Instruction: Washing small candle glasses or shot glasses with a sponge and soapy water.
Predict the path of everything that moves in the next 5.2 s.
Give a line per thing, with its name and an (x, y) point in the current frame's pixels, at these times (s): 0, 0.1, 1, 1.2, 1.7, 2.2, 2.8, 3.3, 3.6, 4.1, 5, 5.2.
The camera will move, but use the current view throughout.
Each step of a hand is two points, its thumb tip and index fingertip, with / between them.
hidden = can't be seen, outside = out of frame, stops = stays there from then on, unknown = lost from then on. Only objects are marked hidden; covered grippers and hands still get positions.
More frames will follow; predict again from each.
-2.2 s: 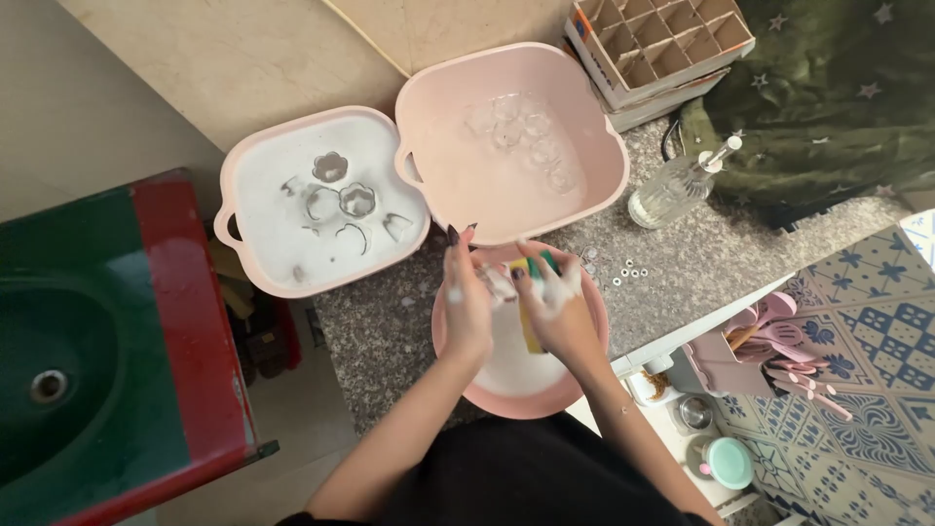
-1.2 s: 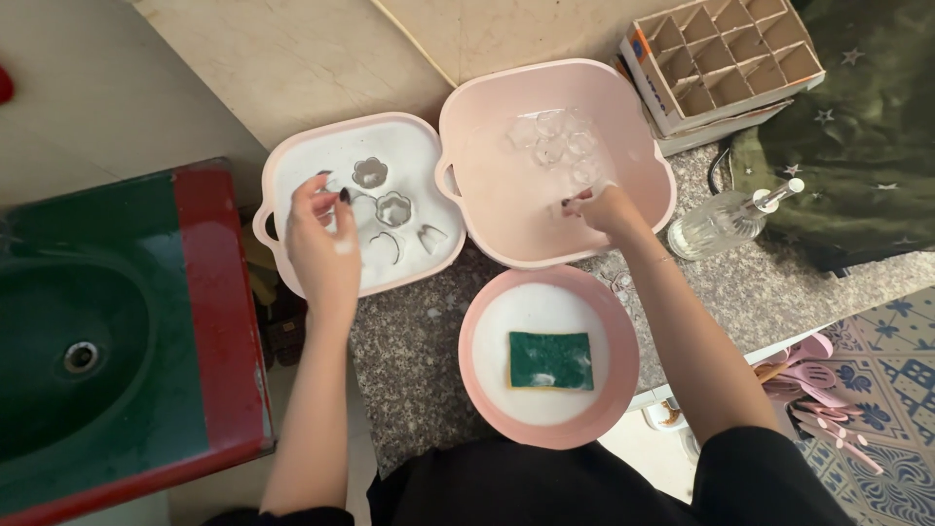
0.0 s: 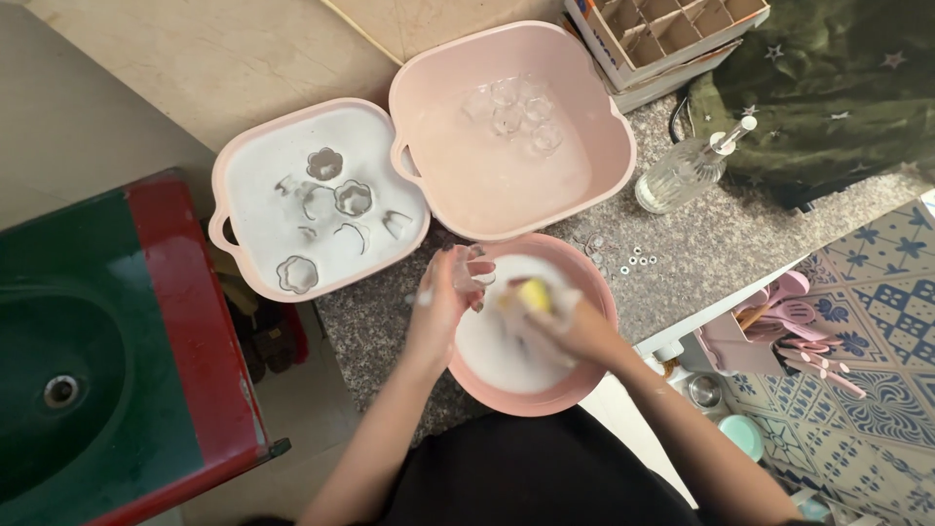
yellow and green sponge: (529, 300) (548, 304) (510, 320) (516, 325) (523, 301) (528, 312) (529, 303) (542, 294) (537, 304) (546, 292) (532, 305) (530, 304)
small clear flower-shaped glass: (469, 272) (472, 282) (491, 303) (498, 311) (508, 295) (517, 296) (520, 292) (524, 285) (533, 287) (526, 284) (515, 289) (513, 288)
left hand: (446, 251)/(476, 253) (462, 259)/(471, 261) (484, 276)/(499, 301) (503, 279)/(509, 308) (497, 272)/(501, 269) (514, 287)/(511, 269) (515, 277)/(513, 265) (523, 260)/(516, 266) (529, 265)/(527, 257) (523, 259)/(515, 241) (506, 271)/(507, 250) (503, 267)/(502, 268)
right hand: (528, 332)/(521, 293) (546, 305)/(544, 274) (531, 325)/(516, 300) (533, 318)/(517, 287) (519, 309)/(522, 289) (519, 303)/(513, 289) (524, 303)/(525, 287) (528, 293)/(539, 274) (535, 287)/(529, 264) (532, 284)/(544, 260) (523, 301)/(527, 282) (523, 303)/(522, 280)

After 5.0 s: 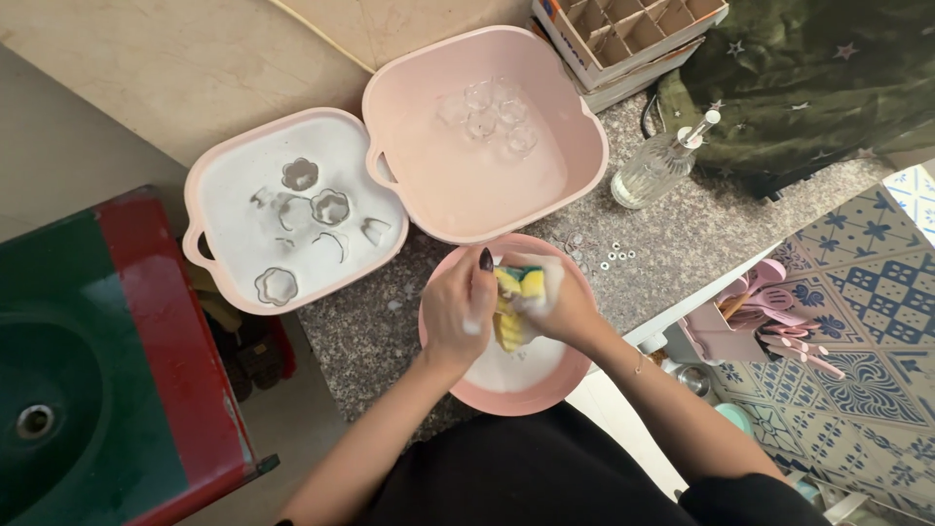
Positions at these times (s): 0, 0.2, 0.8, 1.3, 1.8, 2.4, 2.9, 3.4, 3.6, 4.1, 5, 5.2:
yellow and green sponge: (514, 301) (513, 300) (510, 310) (519, 317) (523, 323) (501, 311) (480, 296) (497, 294) (498, 273) (504, 287) (532, 272) (524, 286)
small clear flower-shaped glass: (494, 285) (491, 284) (481, 288) (496, 292) (506, 282) (464, 276) (459, 281) (472, 277) (477, 277) (481, 286) (498, 271) (495, 275)
left hand: (482, 268)/(483, 247) (479, 264)/(479, 266) (481, 271)/(472, 259) (497, 273)/(485, 267) (495, 279)/(500, 250) (434, 257)/(468, 261) (426, 257)/(470, 256) (439, 248)/(469, 243) (440, 248)/(472, 243) (462, 243)/(470, 235) (510, 264)/(507, 245) (504, 264)/(507, 249)
right hand: (503, 297)/(507, 278) (504, 299)/(501, 276) (500, 313)/(512, 290) (515, 312)/(521, 293) (510, 291)/(494, 278) (507, 326)/(507, 289) (485, 317)/(479, 269) (499, 307)/(488, 277) (503, 304)/(491, 281) (498, 306)/(501, 263) (514, 282)/(517, 266) (517, 293)/(524, 265)

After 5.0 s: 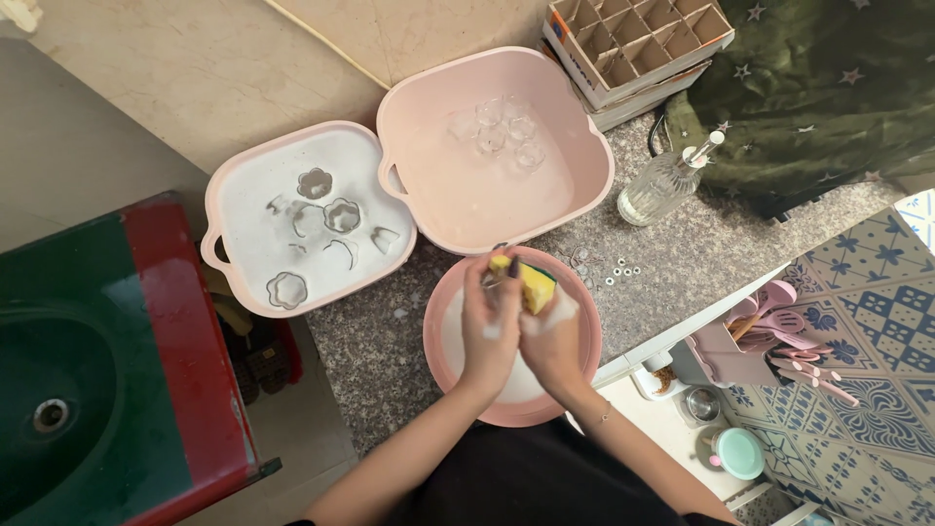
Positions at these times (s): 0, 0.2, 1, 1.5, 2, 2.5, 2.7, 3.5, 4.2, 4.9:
yellow and green sponge: (532, 285) (524, 299) (508, 318) (517, 320) (520, 321) (521, 316) (512, 313) (515, 298) (527, 345) (531, 327)
small clear flower-shaped glass: (498, 283) (496, 287) (492, 300) (498, 301) (503, 292) (497, 297) (497, 299) (500, 308) (499, 309) (492, 300)
left hand: (510, 277)/(508, 258) (505, 276)/(508, 262) (485, 271)/(507, 260) (484, 280)/(509, 256) (514, 290)/(515, 261) (484, 279)/(509, 250) (469, 274)/(506, 261) (485, 290)/(477, 305) (508, 310)/(494, 284) (505, 293)/(481, 247)
right hand: (514, 295)/(517, 279) (517, 306)/(525, 279) (489, 305)/(497, 281) (496, 311)/(509, 287) (500, 307)/(513, 293) (505, 306)/(513, 284) (498, 304)/(506, 281) (499, 305)/(500, 284) (510, 313)/(500, 297) (502, 314)/(498, 300)

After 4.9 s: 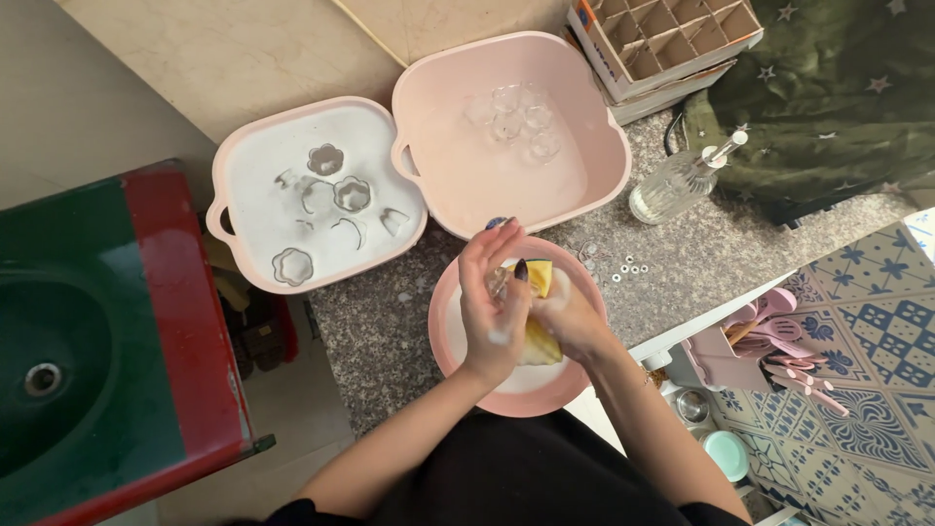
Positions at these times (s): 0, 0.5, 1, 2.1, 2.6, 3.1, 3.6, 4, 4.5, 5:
yellow and green sponge: (538, 314) (534, 341) (546, 302) (563, 264) (510, 258) (527, 272) (528, 277) (522, 288) (525, 294) (531, 282)
small clear flower-shaped glass: (504, 283) (511, 299) (478, 263) (469, 276) (484, 273) (485, 281) (491, 284) (493, 277) (490, 276) (501, 272)
left hand: (518, 277)/(496, 230) (537, 307)/(514, 273) (454, 237)/(479, 239) (467, 242)/(466, 274) (467, 247)/(484, 251) (483, 243)/(509, 249) (503, 236)/(539, 246) (487, 240)/(493, 261) (493, 245)/(500, 267) (488, 248)/(498, 252)
right hand: (509, 299)/(506, 286) (511, 296)/(504, 290) (538, 291)/(531, 267) (573, 232)/(578, 223) (505, 285)/(500, 266) (500, 301)/(504, 246) (507, 308)/(498, 274) (503, 300)/(504, 272) (513, 304)/(507, 286) (526, 283)/(515, 273)

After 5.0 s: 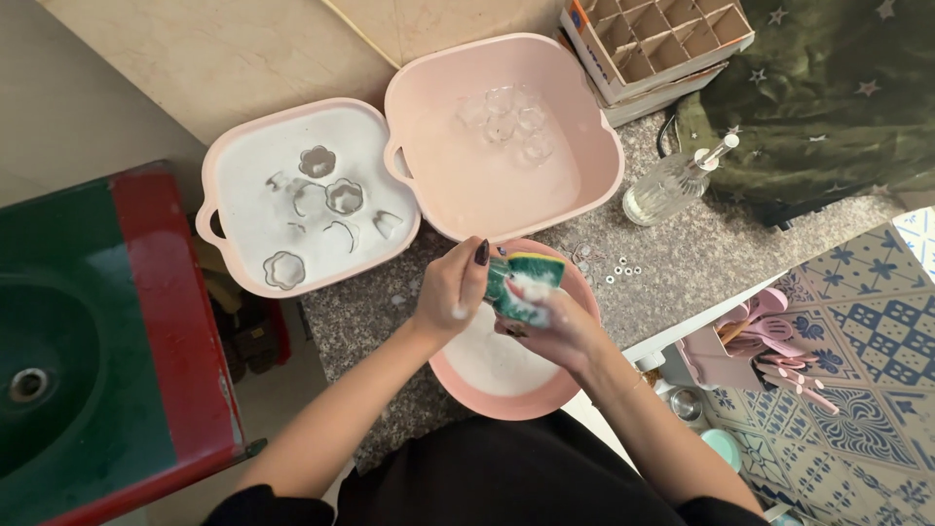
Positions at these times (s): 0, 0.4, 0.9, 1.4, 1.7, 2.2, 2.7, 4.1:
yellow and green sponge: (524, 286) (528, 287) (503, 307) stops
small clear flower-shaped glass: (494, 276) (447, 254) (421, 257) (301, 216) (276, 210) (287, 220) (285, 219) hidden
left hand: (481, 252)/(492, 256) (428, 231)/(453, 242) (398, 230)/(421, 234) (329, 199)/(319, 195) (297, 201)/(269, 199) (307, 216)/(275, 214) (386, 218)/(391, 196) (531, 317)/(556, 272)
right hand: (520, 287)/(508, 276) (529, 302)/(527, 272) (507, 312)/(520, 312) (508, 305)/(522, 307) (562, 287)/(566, 297) (571, 287)/(567, 301) (566, 282)/(566, 304) (589, 305)/(547, 292)

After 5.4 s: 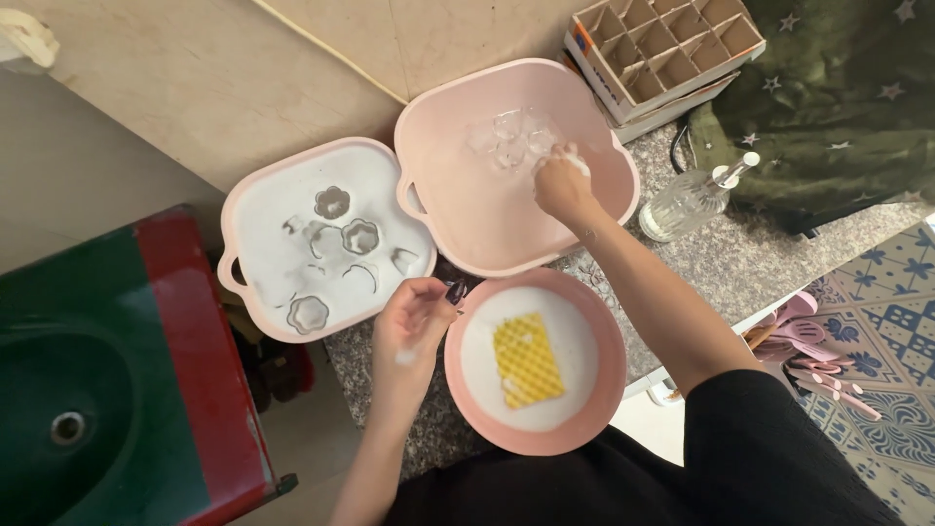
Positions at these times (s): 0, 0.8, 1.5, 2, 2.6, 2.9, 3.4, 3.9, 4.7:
yellow and green sponge: (527, 359) (527, 359) (513, 384) (537, 386) (536, 360) (527, 364) (523, 380) (546, 337) (526, 369)
small clear flower-shaped glass: (544, 164) (489, 325) (478, 337) (479, 340) (519, 337) (514, 342) (512, 342) (512, 347) (501, 342)
left hand: (450, 303)/(446, 292) (464, 301)/(491, 290) (454, 313)/(481, 313) (467, 313)/(468, 321) (514, 311)/(506, 326) (514, 315)/(503, 307) (504, 307)/(503, 321) (492, 313)/(508, 313) (480, 306)/(492, 320)
right hand: (540, 189)/(545, 174) (496, 334)/(494, 318) (501, 390)/(506, 323) (535, 368)/(546, 320) (535, 340)/(529, 302) (524, 328)/(519, 319) (518, 340)/(516, 324) (539, 321)/(556, 297) (502, 376)/(503, 341)

